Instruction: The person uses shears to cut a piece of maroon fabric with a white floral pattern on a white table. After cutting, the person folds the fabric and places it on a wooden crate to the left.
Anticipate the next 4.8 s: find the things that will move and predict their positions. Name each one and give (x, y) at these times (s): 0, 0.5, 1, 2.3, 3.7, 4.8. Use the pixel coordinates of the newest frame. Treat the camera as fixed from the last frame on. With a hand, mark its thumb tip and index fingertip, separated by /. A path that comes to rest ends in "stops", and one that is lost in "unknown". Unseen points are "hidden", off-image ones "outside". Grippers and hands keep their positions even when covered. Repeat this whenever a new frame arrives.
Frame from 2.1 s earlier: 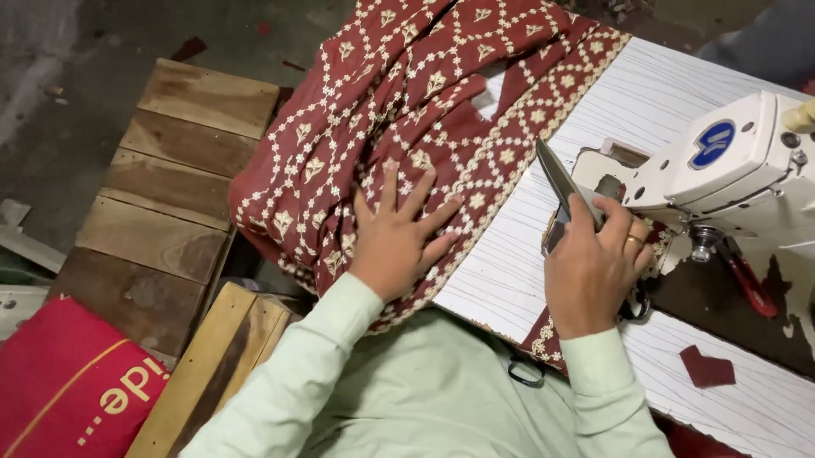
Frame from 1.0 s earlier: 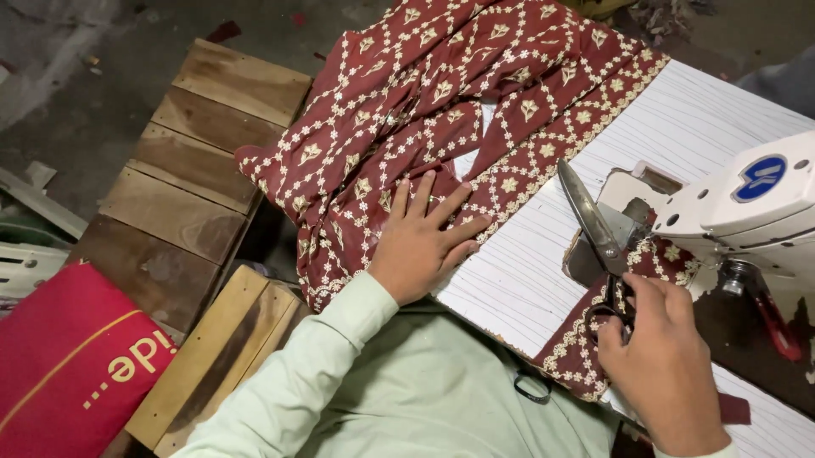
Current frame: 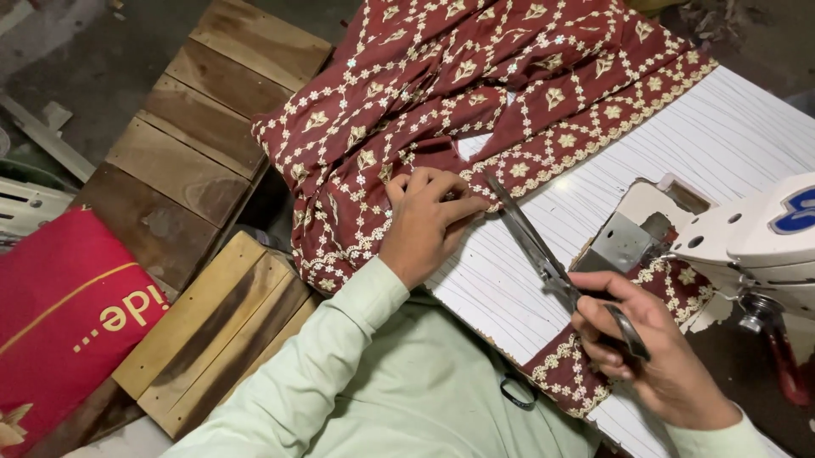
large black-handled shears: (555, 276) (547, 260) (554, 265) (552, 269) (571, 163) (585, 140)
maroon floral embroidered garment: (452, 112) (465, 105) (480, 96) (477, 99) (457, 171) (460, 160)
left hand: (486, 224)/(490, 201) (477, 212)/(480, 207) (471, 208)/(516, 115) (486, 203)/(515, 148) (400, 318)/(410, 314) (385, 283)/(406, 283)
right hand: (583, 313)/(565, 287) (564, 303)/(553, 270) (581, 296)/(567, 275) (561, 324)/(561, 282) (548, 203)/(594, 156) (553, 179)/(605, 137)

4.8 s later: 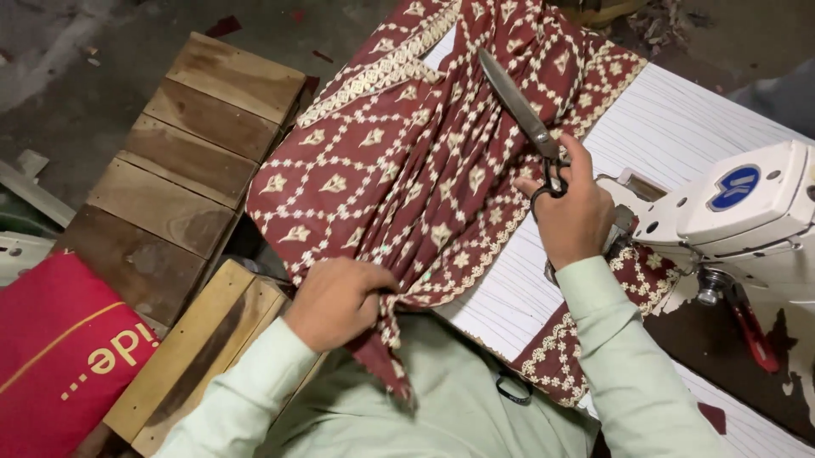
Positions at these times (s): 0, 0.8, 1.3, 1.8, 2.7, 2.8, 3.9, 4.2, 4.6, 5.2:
large black-handled shears: (545, 144) (498, 252) (533, 150) (511, 221) (531, 333) (518, 313) (510, 283) (508, 286) (503, 271) (504, 277)
maroon floral embroidered garment: (433, 172) (453, 133) (441, 121) (456, 129) (449, 126) (446, 125) (446, 127) (448, 128) (452, 124) (457, 119)
left hand: (372, 294)/(393, 292) (420, 230)/(394, 196) (482, 232)/(454, 232) (449, 272)/(477, 239) (454, 238)/(460, 220) (451, 232)/(456, 216) (449, 243)/(456, 231) (450, 243)/(457, 231) (450, 252)/(457, 236) (451, 236)/(495, 179)
right hand: (520, 182)/(562, 140) (491, 285)/(513, 255) (526, 181)/(554, 148) (493, 252)/(519, 223) (555, 360)/(551, 361) (538, 341)/(535, 342) (522, 309)/(531, 316) (511, 321)/(527, 311) (511, 295)/(522, 299) (508, 311)/(520, 302)

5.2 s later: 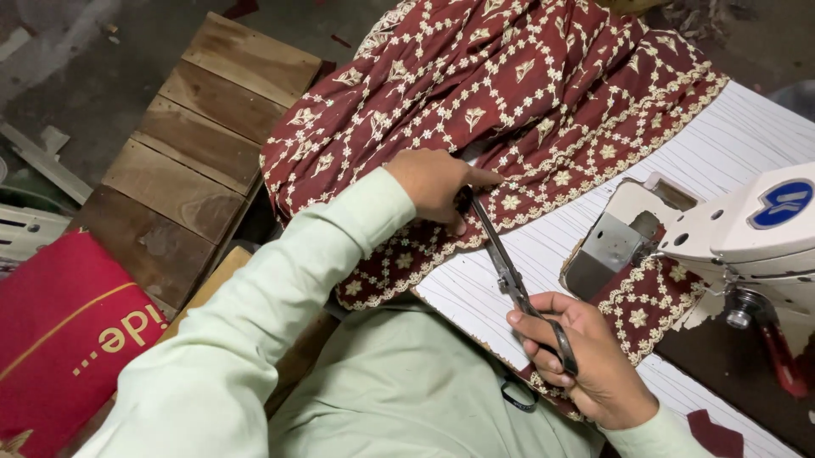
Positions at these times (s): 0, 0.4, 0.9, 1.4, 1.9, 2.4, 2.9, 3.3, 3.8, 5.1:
large black-handled shears: (512, 282) (590, 261) (566, 126) (565, 126) (595, 124) (551, 141) (560, 140) (557, 149) (504, 237) (528, 214)
maroon floral embroidered garment: (471, 114) (465, 118) (454, 138) (441, 150) (440, 127) (438, 122) (441, 123) (437, 121) (436, 130) (459, 142)
left hand: (459, 237)/(508, 179) (489, 173)/(479, 176) (351, 302)/(362, 291) (425, 321)/(423, 320) (505, 189)/(525, 164) (516, 211)/(515, 170) (475, 228)/(495, 194) (502, 191)/(500, 142) (454, 272)/(437, 214) (461, 286)/(479, 244)
right hand: (514, 318)/(528, 309) (561, 298)/(584, 284) (547, 165)/(586, 145) (559, 164)/(579, 149) (564, 160)/(593, 147) (537, 179)/(565, 161) (540, 179)/(580, 156) (540, 189)/(566, 171) (496, 274)/(521, 251) (513, 250)/(540, 224)

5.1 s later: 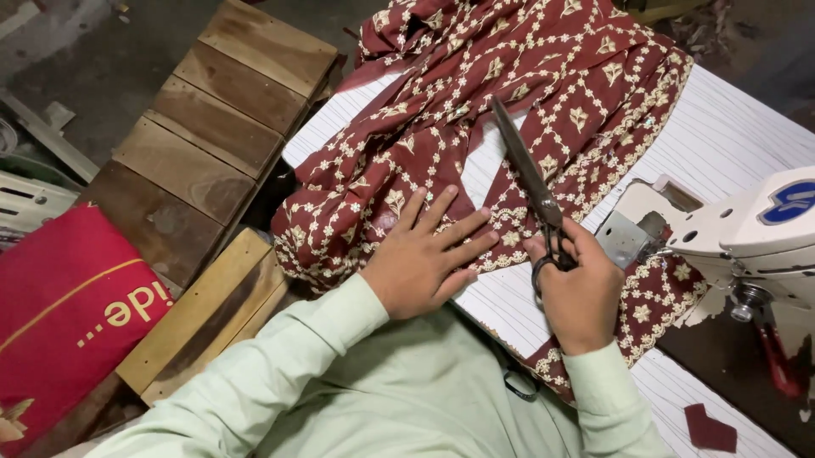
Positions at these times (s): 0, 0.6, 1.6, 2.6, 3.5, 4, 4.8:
large black-handled shears: (546, 207) (545, 355) (508, 312) (504, 292) (508, 297) (580, 195) (582, 126)
left hand: (478, 274)/(496, 235) (471, 252)/(477, 243) (469, 260)/(472, 242) (468, 256)/(473, 241) (453, 260)/(506, 168) (503, 194)/(508, 178) (415, 357)/(403, 322)
right hand: (529, 241)/(556, 218) (568, 386)/(539, 383) (511, 346)/(506, 344) (506, 322)/(517, 324) (505, 332)/(506, 333) (555, 225)/(583, 214) (562, 164)/(587, 151)

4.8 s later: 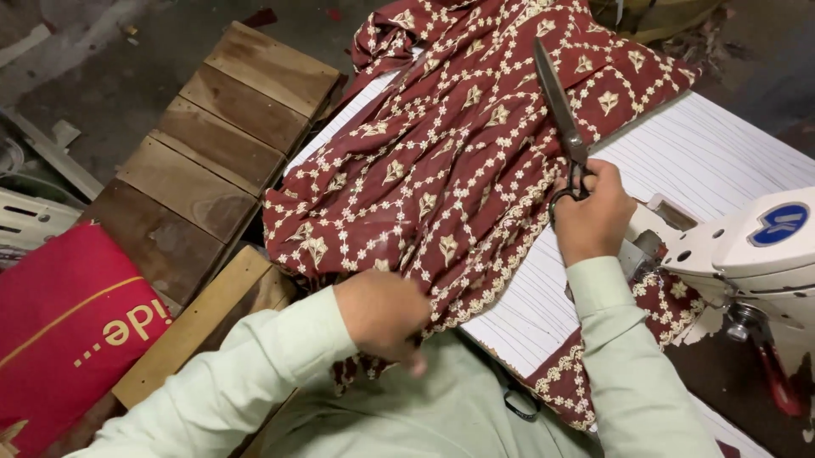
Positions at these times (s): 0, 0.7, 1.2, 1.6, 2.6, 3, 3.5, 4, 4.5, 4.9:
large black-handled shears: (574, 146) (543, 193) (552, 138) (564, 154) (540, 244) (522, 212) (544, 242) (568, 343) (539, 317) (536, 310)
maroon floral embroidered garment: (465, 159) (469, 148) (453, 161) (463, 145) (464, 150) (469, 142) (464, 156) stops
left hand: (414, 375)/(402, 340) (421, 237)/(437, 223) (445, 262)/(435, 261) (528, 206)/(521, 167) (497, 278)/(483, 212) (465, 275)/(449, 203) (457, 277)/(483, 229) (477, 257)/(482, 248) stops
right hand: (556, 182)/(580, 170) (519, 224)/(546, 213) (563, 185)/(573, 153) (566, 194)/(580, 172) (524, 281)/(554, 261) (511, 246)/(542, 226) (527, 274)/(552, 262) (596, 380)/(577, 379) (558, 344)/(558, 353) (551, 341)/(552, 347)

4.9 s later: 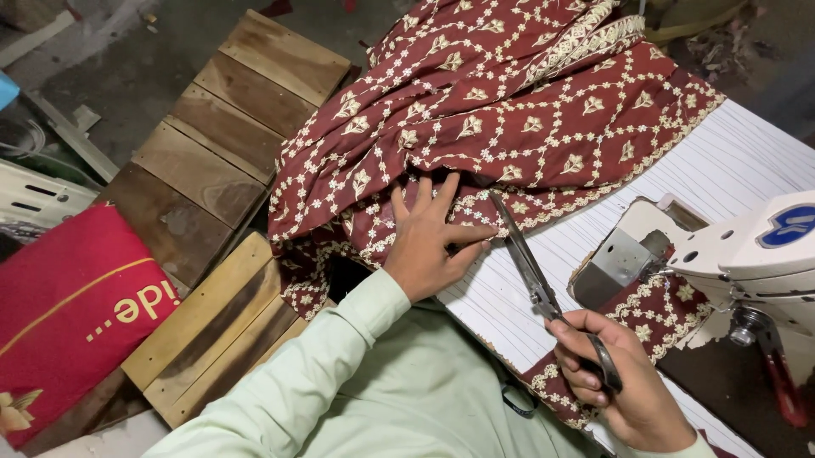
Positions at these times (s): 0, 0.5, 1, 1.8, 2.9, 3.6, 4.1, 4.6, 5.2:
large black-handled shears: (544, 298) (541, 298) (537, 288) (571, 300) (556, 187) (540, 189) (552, 189) (511, 223) (536, 209)
maroon floral embroidered garment: (480, 134) (479, 135) (480, 132) (482, 119) (487, 134) (495, 143) (496, 149) (488, 151) (493, 141)
left hand: (484, 243)/(495, 234) (483, 244)/(493, 236) (489, 248)/(493, 246) (541, 166)/(533, 161) (495, 234)/(482, 231) (416, 260)/(416, 260) (525, 238)/(530, 199) (434, 247)/(436, 250) (479, 239)/(468, 179)
right hand: (558, 328)/(558, 335) (549, 331)/(561, 330) (541, 318)/(553, 318) (555, 341)/(568, 329) (548, 226)/(565, 203) (517, 220)/(547, 201) (536, 221)/(559, 203) (494, 250)/(517, 235) (525, 238)/(548, 223)

